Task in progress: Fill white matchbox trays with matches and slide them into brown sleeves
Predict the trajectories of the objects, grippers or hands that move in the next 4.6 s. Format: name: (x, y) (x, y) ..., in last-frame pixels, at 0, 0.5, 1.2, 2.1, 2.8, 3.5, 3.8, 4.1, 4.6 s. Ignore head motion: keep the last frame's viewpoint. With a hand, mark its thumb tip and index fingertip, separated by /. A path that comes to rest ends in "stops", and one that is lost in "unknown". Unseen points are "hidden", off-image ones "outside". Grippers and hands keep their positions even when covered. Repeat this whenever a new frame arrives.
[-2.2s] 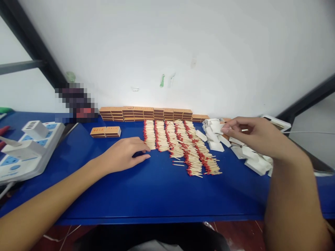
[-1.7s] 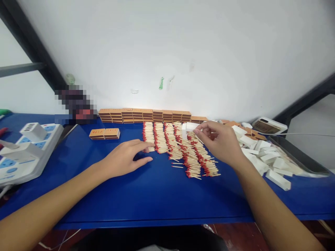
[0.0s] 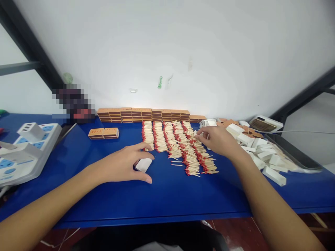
white matchbox tray: (143, 165) (144, 167) (149, 167) (156, 164) (158, 169) (158, 172) (158, 165) (155, 163) (156, 169)
small bunch of red-tipped matches: (176, 163) (176, 163) (176, 163) (165, 164) (161, 169) (158, 172) (158, 167) hidden hidden
left hand: (153, 181)/(156, 162) (143, 175)/(154, 166) (149, 178)/(143, 167) (157, 174)/(148, 162) (159, 179)/(151, 167) (158, 181)/(151, 168) (158, 172)/(151, 161) (155, 169)/(148, 159) (156, 175)/(149, 165)
right hand: (197, 135)/(198, 137) (201, 132)/(201, 136) (179, 166)/(177, 162) (172, 165)/(174, 166) (165, 170)/(167, 169) (164, 172)/(165, 174) (170, 153)/(171, 156) (178, 149)/(179, 152) (176, 158)/(180, 161)

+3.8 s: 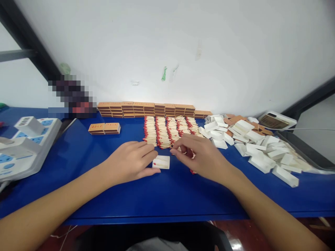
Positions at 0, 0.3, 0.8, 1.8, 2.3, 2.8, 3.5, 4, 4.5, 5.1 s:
small bunch of red-tipped matches: hidden hidden (177, 155) (161, 167) (160, 167) (160, 168) hidden hidden hidden hidden
right hand: (174, 150)/(175, 153) (182, 145)/(183, 149) (179, 154)/(183, 159) (162, 166)/(167, 166) (160, 166)/(165, 166) (160, 166)/(164, 166) (180, 155)/(180, 158) (179, 156)/(183, 159) (180, 156)/(181, 157) (175, 156)/(179, 158)

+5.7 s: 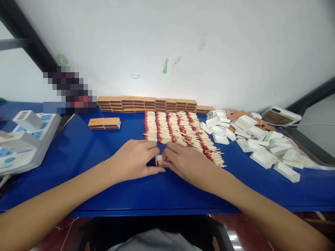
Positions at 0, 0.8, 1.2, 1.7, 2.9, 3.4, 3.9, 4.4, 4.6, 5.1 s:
small bunch of red-tipped matches: hidden hidden (177, 148) (178, 148) (167, 157) (164, 162) stops
right hand: (163, 161)/(167, 162) (183, 147)/(184, 151) (182, 148)/(185, 152) (185, 147)/(186, 151) (174, 158)/(176, 159) (171, 163)/(172, 163) (170, 163)/(171, 163) (168, 161)/(170, 162) stops

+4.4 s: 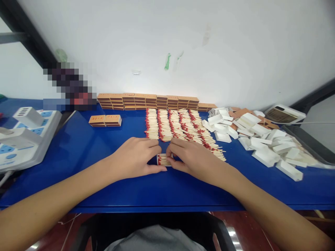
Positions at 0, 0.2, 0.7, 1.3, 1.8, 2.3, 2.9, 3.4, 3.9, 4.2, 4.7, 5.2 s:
red-tipped match: hidden hidden hidden (180, 151) (164, 159) hidden hidden hidden hidden hidden hidden hidden
red-tipped match: hidden hidden hidden (175, 145) (175, 145) (174, 145) (163, 156) hidden hidden hidden hidden hidden
small bunch of red-tipped matches: hidden hidden hidden hidden hidden hidden hidden hidden (180, 144) (170, 149) (165, 157) (165, 158)
right hand: (168, 159)/(171, 159) (169, 158)/(171, 159) (170, 157)/(171, 158) (186, 150)/(186, 153) (172, 156)/(172, 158) (176, 145)/(176, 147) (165, 153)/(167, 156) (183, 143)/(184, 146) (184, 143)/(187, 146) (174, 152)/(177, 152) (168, 160)/(170, 159) (167, 159)/(169, 158)

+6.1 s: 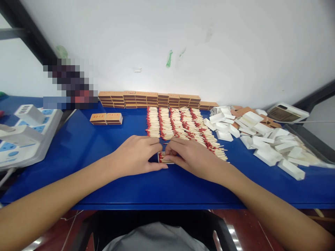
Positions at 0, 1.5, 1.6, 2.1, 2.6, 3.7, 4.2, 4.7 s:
white matchbox tray: (165, 158) (165, 157) (164, 157) (164, 158) (164, 158) (164, 157) (166, 161) (167, 165)
red-tipped match: hidden hidden hidden hidden (169, 146) (171, 149) (166, 159) (166, 163)
left hand: (166, 165)/(155, 156) (165, 164)/(156, 153) (166, 164)/(156, 154) (165, 165)/(155, 155) (164, 166)/(155, 154) (165, 165)/(155, 154) (166, 168)/(157, 158) (167, 173)/(157, 161)
right hand: (164, 156)/(169, 158) (171, 156)/(171, 158) (170, 157)/(171, 160) (169, 154)/(164, 157) (173, 145)/(175, 149) (176, 151)/(178, 153) (173, 155)/(174, 154) (169, 160)/(168, 163)

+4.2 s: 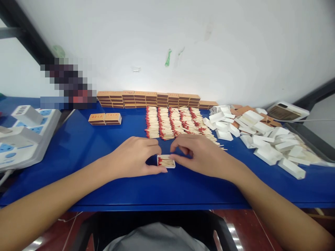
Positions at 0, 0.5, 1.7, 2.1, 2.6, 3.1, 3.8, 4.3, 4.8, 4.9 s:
small bunch of red-tipped matches: hidden hidden (181, 145) (177, 147) (168, 152) (165, 154) (164, 155) (164, 156) hidden hidden
left hand: (166, 169)/(156, 158) (167, 173)/(156, 161) (162, 162)/(153, 152) (162, 163)/(153, 153) (164, 162)/(155, 152) (164, 163)/(156, 153) stops
right hand: (172, 155)/(174, 155) (168, 161)/(168, 164) (188, 147)/(189, 150) (185, 149)/(186, 150) (177, 153)/(178, 155) (174, 155)/(174, 158) (173, 156)/(173, 158) (172, 156)/(172, 158) (184, 144)/(187, 148) (183, 144)/(186, 148)

